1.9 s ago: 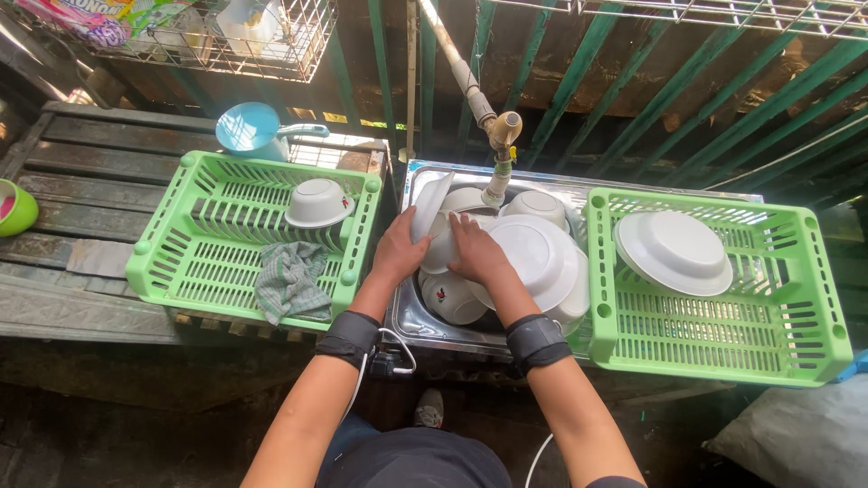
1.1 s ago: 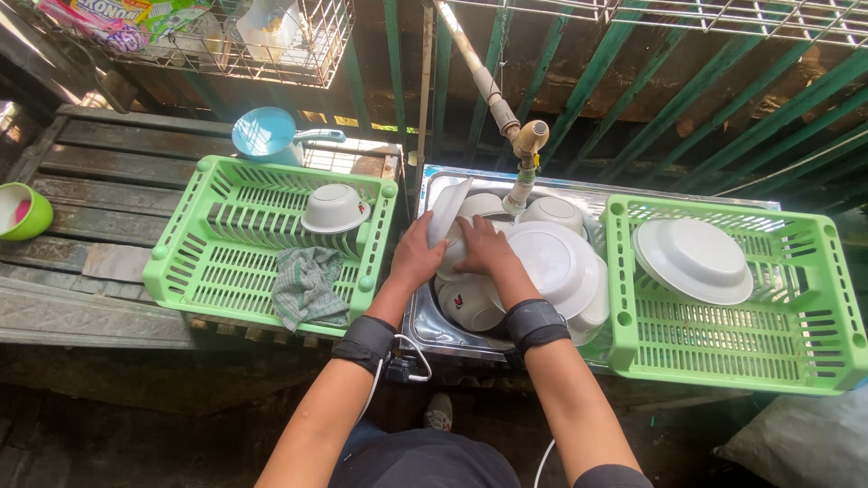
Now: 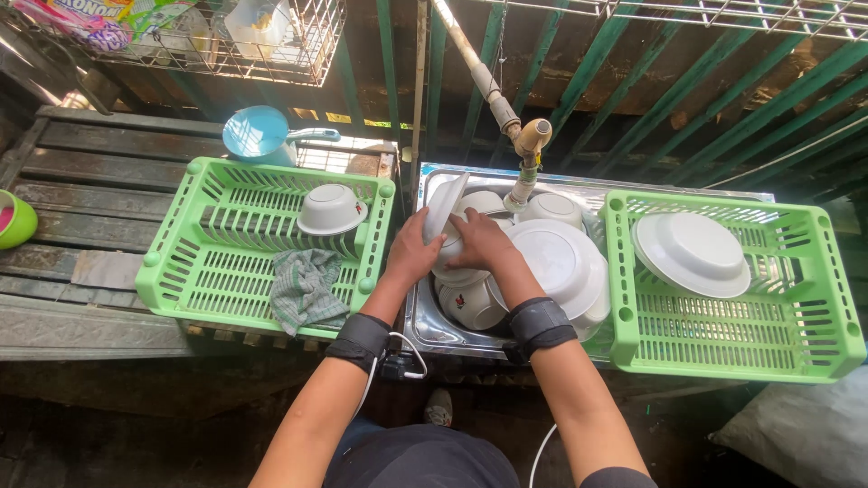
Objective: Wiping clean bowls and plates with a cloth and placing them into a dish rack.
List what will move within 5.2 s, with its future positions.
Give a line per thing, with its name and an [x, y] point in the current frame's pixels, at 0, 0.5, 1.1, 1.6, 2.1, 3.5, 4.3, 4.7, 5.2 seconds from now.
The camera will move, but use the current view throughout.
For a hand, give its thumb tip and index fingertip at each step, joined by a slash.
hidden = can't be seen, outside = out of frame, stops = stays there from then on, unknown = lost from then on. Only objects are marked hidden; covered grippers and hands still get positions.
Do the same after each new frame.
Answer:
white bowl with rooster print: [454, 243] [476, 247] [507, 286] [509, 296] [399, 302] [252, 291] [268, 321] [267, 321] [265, 314]
white deep plate: [445, 207] [443, 208] [456, 220] [462, 225] [444, 232] stops
grey-green checked cloth: [306, 289] [306, 289] [306, 289] [306, 289] [306, 289] [334, 268] [292, 274] [304, 277] [305, 274]
left hand: [443, 237]/[424, 206] [445, 239]/[425, 208] [460, 261]/[443, 223] [453, 274]/[446, 235] [385, 342]/[397, 282] [252, 324]/[238, 277] [253, 347]/[268, 303] [252, 343]/[263, 311] [255, 337]/[264, 305]
right hand: [449, 271]/[449, 216] [477, 279]/[479, 209] [501, 320]/[518, 244] [501, 334]/[519, 254] [407, 344]/[403, 258] [338, 308]/[330, 285] [273, 289]/[274, 269] [278, 297]/[278, 286] [287, 289]/[286, 279]

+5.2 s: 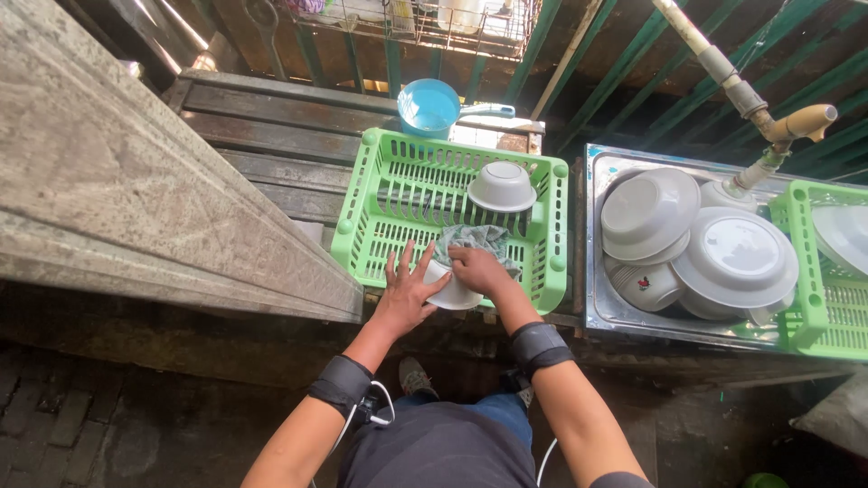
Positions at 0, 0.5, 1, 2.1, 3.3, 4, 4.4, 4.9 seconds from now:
white bowl with rooster print: [452, 285] [444, 272] [449, 278] [451, 265] [431, 273] [431, 280] [447, 277] [480, 289]
left hand: [434, 308]/[450, 277] [424, 294]/[440, 268] [431, 296]/[448, 269] [444, 289]/[447, 259] [441, 301]/[430, 250] [448, 307]/[436, 261] [451, 296]/[437, 257] [464, 299]/[455, 263]
right hand: [457, 262]/[447, 253] [467, 261]/[463, 248] [447, 254]/[442, 243] [487, 255]/[475, 252] [463, 291]/[462, 262] [460, 264]/[450, 257] [482, 296]/[469, 265] [519, 269]/[510, 252]

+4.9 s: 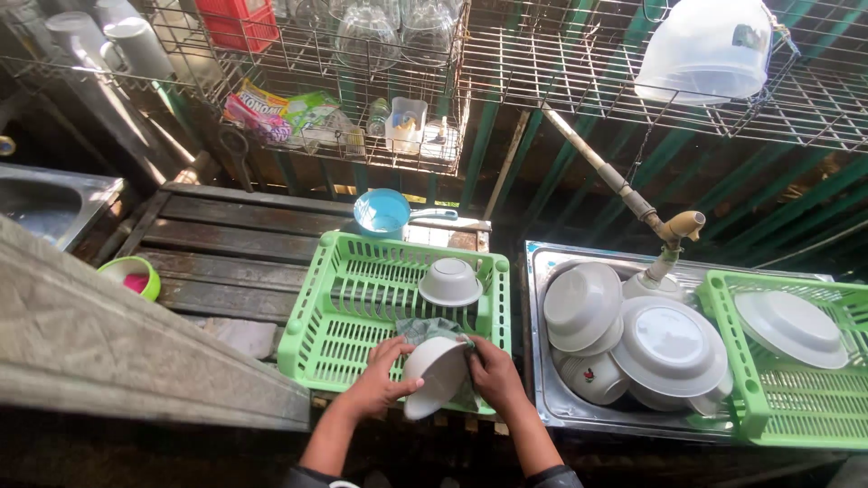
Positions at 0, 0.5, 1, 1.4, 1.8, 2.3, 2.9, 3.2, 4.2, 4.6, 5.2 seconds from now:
white bowl with rooster print: [435, 374] [430, 364] [491, 383] [477, 379] [488, 384] [461, 377] [414, 364] [413, 357] [422, 330] [420, 339] [429, 329]
grey-green checked cloth: [435, 333] [445, 339] [480, 346] [476, 357] [469, 349] [451, 339] [429, 329] [427, 328] [451, 353] [443, 364] [452, 356]
left hand: [421, 387]/[412, 349] [448, 376]/[422, 345] [501, 406]/[481, 361] [492, 396]/[471, 357] [496, 409]/[474, 364] [471, 402]/[448, 359] [426, 386]/[405, 340] [426, 381]/[408, 335] [430, 356]/[409, 317] [428, 362]/[407, 321] [435, 354]/[413, 313]
right hand: [470, 351]/[461, 335] [475, 366]/[458, 348] [508, 361]/[484, 326] [493, 364]/[473, 341] [490, 348]/[466, 346] [474, 344]/[453, 342] [430, 341]/[420, 327] [432, 338]/[421, 319] [442, 310]/[426, 303] [452, 313]/[426, 306] [457, 306]/[434, 297]

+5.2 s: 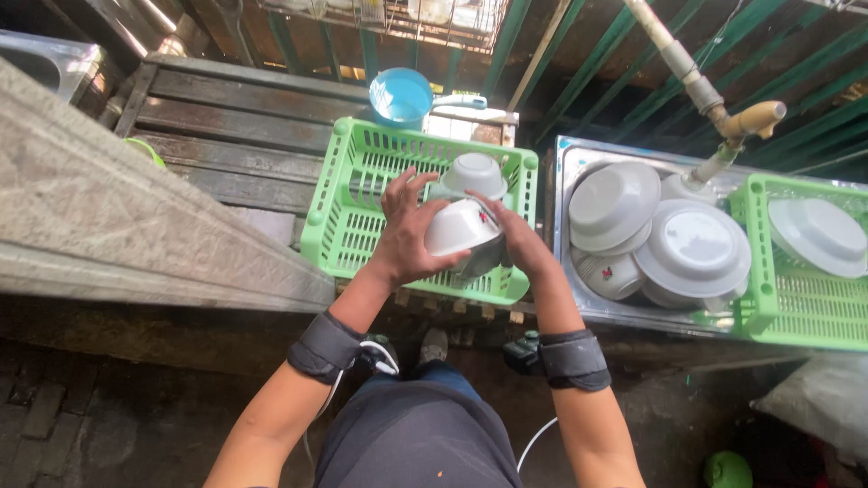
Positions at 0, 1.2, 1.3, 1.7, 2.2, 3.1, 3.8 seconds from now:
white bowl with rooster print: [461, 228] [461, 215] [462, 214] [452, 208] [462, 209] [457, 218] [447, 223]
grey-green checked cloth: [481, 259] [479, 248] [472, 255] [479, 241] [483, 239] [480, 253] [473, 253]
left hand: [466, 254]/[446, 210] [454, 226]/[433, 199] [453, 225]/[433, 199] [456, 228]/[432, 194] [459, 230]/[440, 192] [467, 238]/[446, 201] [459, 239]/[434, 210]
right hand: [494, 207]/[467, 197] [524, 198]/[482, 197] [525, 192]/[482, 192] [495, 209]/[474, 182] [508, 204]/[485, 179] [490, 204]/[470, 183] [484, 207]/[461, 202]

